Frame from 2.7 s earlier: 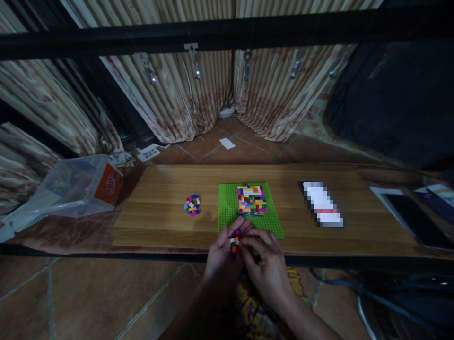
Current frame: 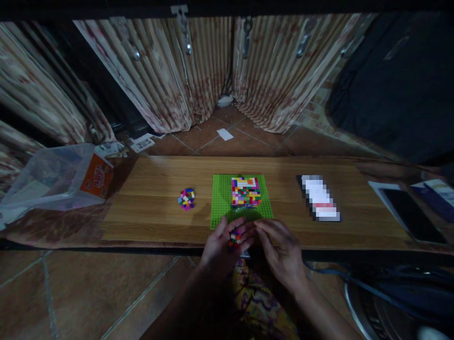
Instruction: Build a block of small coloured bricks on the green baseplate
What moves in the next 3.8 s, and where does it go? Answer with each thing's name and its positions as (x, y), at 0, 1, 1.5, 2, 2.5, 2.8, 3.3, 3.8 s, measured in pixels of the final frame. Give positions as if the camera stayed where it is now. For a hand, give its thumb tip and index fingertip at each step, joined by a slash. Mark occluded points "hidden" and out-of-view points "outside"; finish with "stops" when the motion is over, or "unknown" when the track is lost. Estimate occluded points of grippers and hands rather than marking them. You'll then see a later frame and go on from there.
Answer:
left hand: (225, 216)/(245, 219) (243, 228)/(245, 238) (249, 226)/(249, 235) (243, 224)/(246, 228) (244, 225)/(245, 229) (244, 226)/(245, 229) (239, 225)/(244, 229) (240, 214)/(248, 219)
right hand: (260, 232)/(253, 225) (254, 235)/(243, 230) (254, 233)/(247, 227) (260, 205)/(256, 203) (262, 205)/(254, 201) (262, 208)/(253, 201) (262, 208)/(255, 198) (239, 243)/(234, 236)

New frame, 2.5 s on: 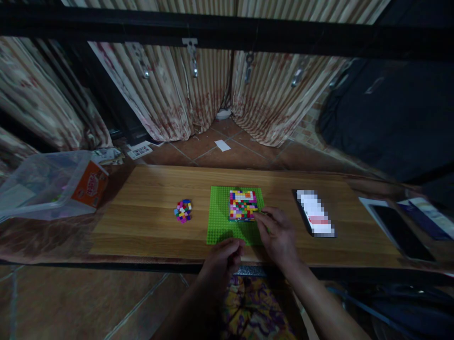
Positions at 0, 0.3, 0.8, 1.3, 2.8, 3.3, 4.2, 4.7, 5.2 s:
left hand: (242, 241)/(243, 245) (242, 241)/(243, 244) (237, 240)/(242, 244) (238, 229)/(246, 234) (243, 246)/(244, 256) (238, 244)/(239, 251) (235, 246)/(234, 256) (236, 247)/(234, 257) (238, 246)/(238, 254)
right hand: (260, 220)/(252, 215) (260, 223)/(252, 215) (260, 222)/(253, 212) (237, 260)/(232, 252) (256, 245)/(251, 244) (261, 238)/(255, 230) (254, 218)/(252, 214) (254, 215)/(254, 213) (260, 218)/(259, 213)

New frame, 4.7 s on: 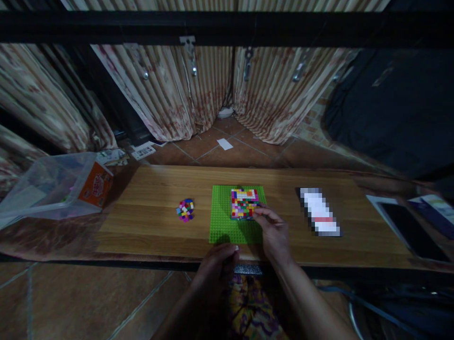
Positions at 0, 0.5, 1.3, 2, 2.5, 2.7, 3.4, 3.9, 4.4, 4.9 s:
left hand: (238, 246)/(237, 256) (240, 245)/(240, 253) (241, 242)/(238, 257) (234, 241)/(237, 250) (235, 242)/(237, 251) (234, 240)/(237, 249) (218, 230)/(237, 237) (231, 240)/(238, 247) (238, 251)/(235, 266) (231, 245)/(232, 252)
right hand: (256, 214)/(256, 211) (262, 217)/(261, 212) (249, 250)/(241, 249) (254, 215)/(251, 213) (254, 213)/(252, 212) (253, 213)/(252, 213) (244, 249)/(236, 241) (240, 252)/(235, 247) (242, 254)/(241, 261) (257, 231)/(253, 223)

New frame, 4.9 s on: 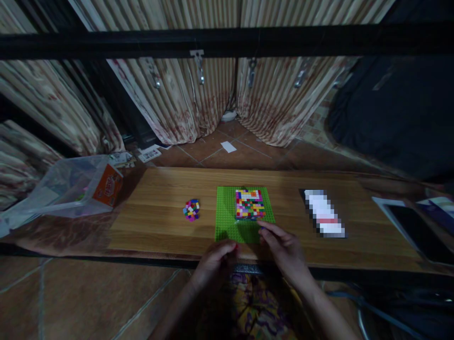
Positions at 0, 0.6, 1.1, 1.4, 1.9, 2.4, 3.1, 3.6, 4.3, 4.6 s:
small blue brick: hidden hidden hidden hidden hidden hidden (225, 227) (243, 213) hidden hidden
small red brick: hidden hidden hidden hidden hidden (208, 250) (209, 251) (218, 250) (228, 247) (227, 246)
left hand: (236, 243)/(237, 250) (232, 240)/(234, 247) (231, 239)/(234, 246) (231, 239)/(234, 246) (230, 240)/(233, 246) (205, 248)/(211, 251) (205, 247)/(211, 252) (215, 247)/(219, 252) (225, 245)/(229, 248) (226, 242)/(232, 245)
right hand: (262, 230)/(257, 223) (258, 217)/(251, 216) (254, 215)/(247, 215) (257, 217)/(250, 213) (261, 224)/(252, 215) (197, 203)/(194, 206) (228, 227)/(225, 226) (248, 216)/(243, 215) (251, 221)/(245, 212) (252, 234)/(244, 224)

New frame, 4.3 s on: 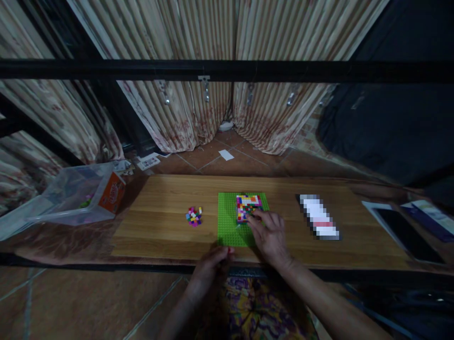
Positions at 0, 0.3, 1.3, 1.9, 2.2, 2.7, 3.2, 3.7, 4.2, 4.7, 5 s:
small red brick: (231, 249) (231, 247) (240, 236) (241, 216) (242, 217) hidden hidden hidden hidden hidden hidden
left hand: (228, 247)/(232, 250) (230, 244)/(236, 247) (238, 235)/(239, 248) (239, 220)/(242, 218) (240, 222)/(243, 218) (240, 222)/(243, 219) (211, 225)/(230, 224) (214, 225)/(236, 224) (221, 228)/(239, 229) (229, 229)/(239, 231) (234, 221)/(236, 219)
right hand: (252, 224)/(246, 216) (254, 236)/(246, 226) (246, 241)/(240, 236) (245, 218)/(242, 215) (247, 219)/(243, 216) (246, 222)/(242, 218) (249, 237)/(242, 229) (233, 248)/(228, 240) (232, 251)/(230, 253) (239, 236)/(234, 235) (242, 219)/(238, 217)

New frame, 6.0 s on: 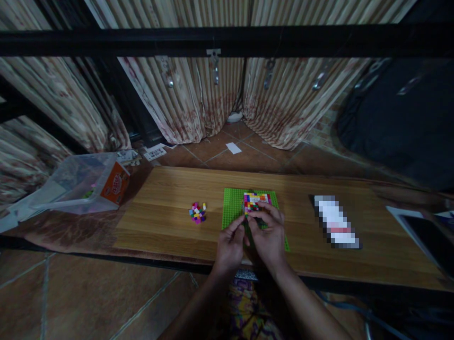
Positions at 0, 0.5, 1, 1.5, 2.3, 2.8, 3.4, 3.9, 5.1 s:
left hand: (246, 224)/(247, 216) (249, 228)/(250, 214) (249, 229)/(249, 215) (226, 234)/(229, 230) (179, 236)/(185, 234) (180, 229)/(184, 227) (189, 223)/(191, 222) (188, 222)/(189, 221) (185, 213)/(188, 214)
right hand: (253, 217)/(249, 215) (253, 216)/(249, 215) (250, 211)/(250, 211) (233, 216)/(233, 209) (188, 213)/(190, 214) (193, 210)/(199, 212) (195, 207)/(198, 211) (190, 213)/(195, 213) (169, 210)/(171, 221)

